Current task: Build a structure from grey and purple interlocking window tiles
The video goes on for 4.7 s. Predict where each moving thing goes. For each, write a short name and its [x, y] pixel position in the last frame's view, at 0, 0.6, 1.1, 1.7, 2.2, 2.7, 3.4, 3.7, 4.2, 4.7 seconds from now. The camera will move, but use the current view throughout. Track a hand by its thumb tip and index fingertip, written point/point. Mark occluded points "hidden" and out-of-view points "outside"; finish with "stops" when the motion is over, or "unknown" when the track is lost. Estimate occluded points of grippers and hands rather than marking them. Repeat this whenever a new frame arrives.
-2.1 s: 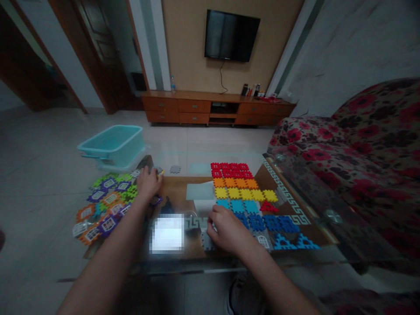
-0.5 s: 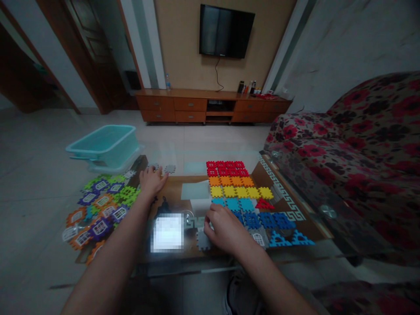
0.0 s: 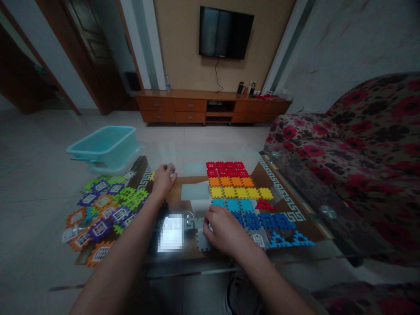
grey interlocking tile: [171, 169] [171, 169] [178, 165] [202, 208] [202, 207] [201, 217] [197, 231] [197, 232] [196, 231] [200, 228]
left hand: [176, 173]/[173, 167] [173, 173]/[173, 168] [181, 168]/[181, 166] [198, 209]/[195, 206] [198, 215]/[194, 206] [196, 223]/[194, 211] [195, 240]/[192, 221] [195, 241]/[192, 220] [196, 242]/[194, 219] [190, 227]/[195, 219]
right hand: [206, 223]/[207, 226] [207, 222]/[208, 226] [209, 216]/[207, 219] [200, 221]/[207, 189] [202, 222]/[201, 196] [202, 233]/[197, 204] [200, 249]/[189, 216] [199, 249]/[189, 215] [200, 250]/[189, 216] [198, 248]/[193, 213]

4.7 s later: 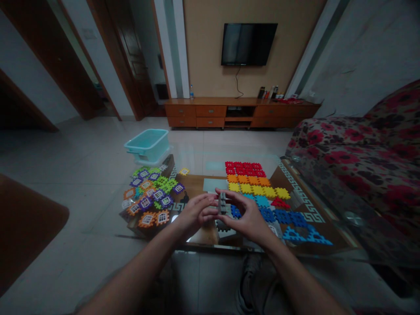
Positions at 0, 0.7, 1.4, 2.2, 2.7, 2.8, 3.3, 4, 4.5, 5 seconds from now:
grey interlocking tile: [222, 205] [221, 206] [218, 207] [221, 203] [220, 205] [220, 207] [219, 207] [216, 200] [216, 201] [217, 197]
left hand: [216, 199]/[218, 198] [215, 203]/[221, 200] [215, 205]/[213, 204] [216, 203]/[217, 198] [216, 208]/[217, 194] [217, 208]/[217, 196] [217, 208]/[217, 199] [209, 195]/[210, 192] stops
right hand: [221, 216]/[218, 191] [220, 221]/[215, 193] [223, 215]/[219, 198] [226, 213]/[223, 196] [226, 217]/[220, 201] [225, 218]/[220, 203] [225, 220]/[219, 204] [222, 215]/[220, 203] [222, 210]/[222, 206] [224, 204]/[224, 202]

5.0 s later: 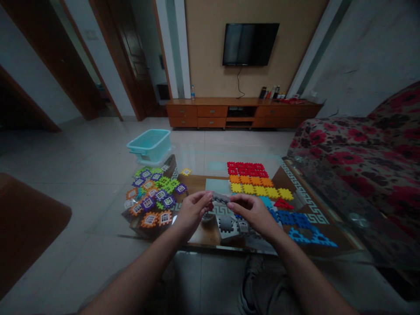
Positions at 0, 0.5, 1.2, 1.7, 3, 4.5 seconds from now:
grey interlocking tile: [220, 198] [220, 199] [221, 202] [220, 203] [222, 203] [224, 207]
left hand: [212, 195]/[214, 194] [213, 195]/[214, 192] [213, 196]/[214, 193] [213, 196]/[214, 194] [216, 198]/[216, 196] [218, 203]/[217, 197]
right hand: [227, 204]/[227, 202] [227, 206]/[227, 204] [227, 208]/[227, 207] [226, 210]/[226, 208] [228, 210]/[226, 202] [227, 217]/[225, 206]

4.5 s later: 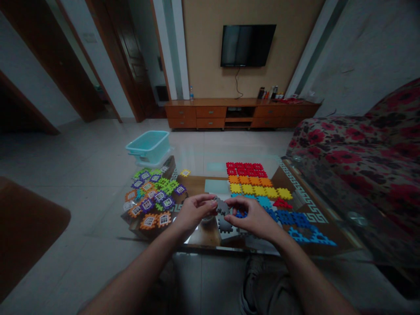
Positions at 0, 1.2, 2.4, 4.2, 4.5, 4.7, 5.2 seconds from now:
grey interlocking tile: [222, 207] [218, 221] [214, 218] [212, 222] stops
left hand: [217, 203]/[216, 198] [211, 231]/[217, 215] [204, 231]/[210, 216] stops
right hand: [226, 218]/[224, 207] [225, 232]/[218, 214] [224, 226]/[220, 208] [226, 216]/[226, 206] [225, 217]/[226, 208] stops

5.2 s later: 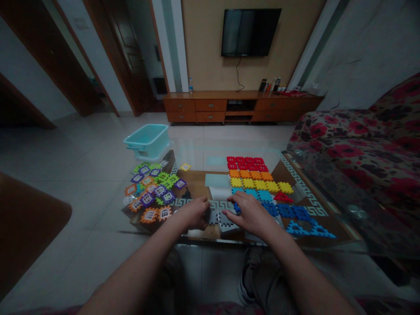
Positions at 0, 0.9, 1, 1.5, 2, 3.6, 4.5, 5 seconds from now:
purple window tile: [160, 190] [160, 190] [160, 190] [160, 190] hidden hidden [214, 198] [216, 196]
left hand: [205, 227]/[211, 211] [205, 227]/[210, 210] [205, 227]/[211, 210] [195, 222]/[204, 205] [171, 193]/[170, 187] unknown
right hand: [226, 212]/[227, 203] [226, 212]/[228, 204] [226, 212]/[228, 204] [225, 211]/[228, 206] [224, 214]/[228, 221] [226, 203]/[224, 202] [219, 196]/[219, 202] [219, 196]/[220, 198]

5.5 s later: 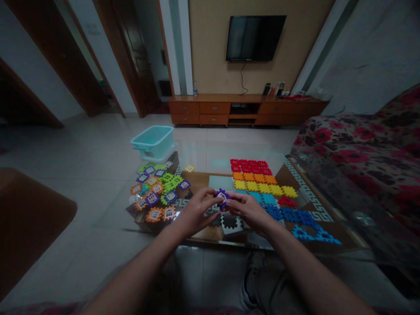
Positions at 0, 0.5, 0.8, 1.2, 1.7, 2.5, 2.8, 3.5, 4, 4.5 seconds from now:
purple window tile: [222, 199] [242, 188] [244, 187] [244, 187] [233, 193] [225, 201] stops
purple window tile: [171, 197] [173, 194] [174, 193] [175, 191] [205, 193] [215, 202] [216, 204] [219, 204] stops
left hand: [217, 211]/[223, 198] [176, 197]/[173, 190] [173, 199]/[172, 193] [179, 191]/[177, 187] [208, 192]/[207, 193] [217, 203]/[218, 201] [218, 209]/[222, 201] [222, 211]/[226, 201] [219, 212]/[222, 194] [219, 210]/[222, 197]
right hand: [226, 200]/[221, 196] [241, 190]/[241, 186] [244, 188]/[244, 185] [243, 188]/[242, 185] [233, 195]/[232, 192] [227, 202]/[227, 195] [226, 201]/[225, 195] [226, 203]/[222, 194] [226, 202]/[225, 195] [226, 201]/[225, 197]

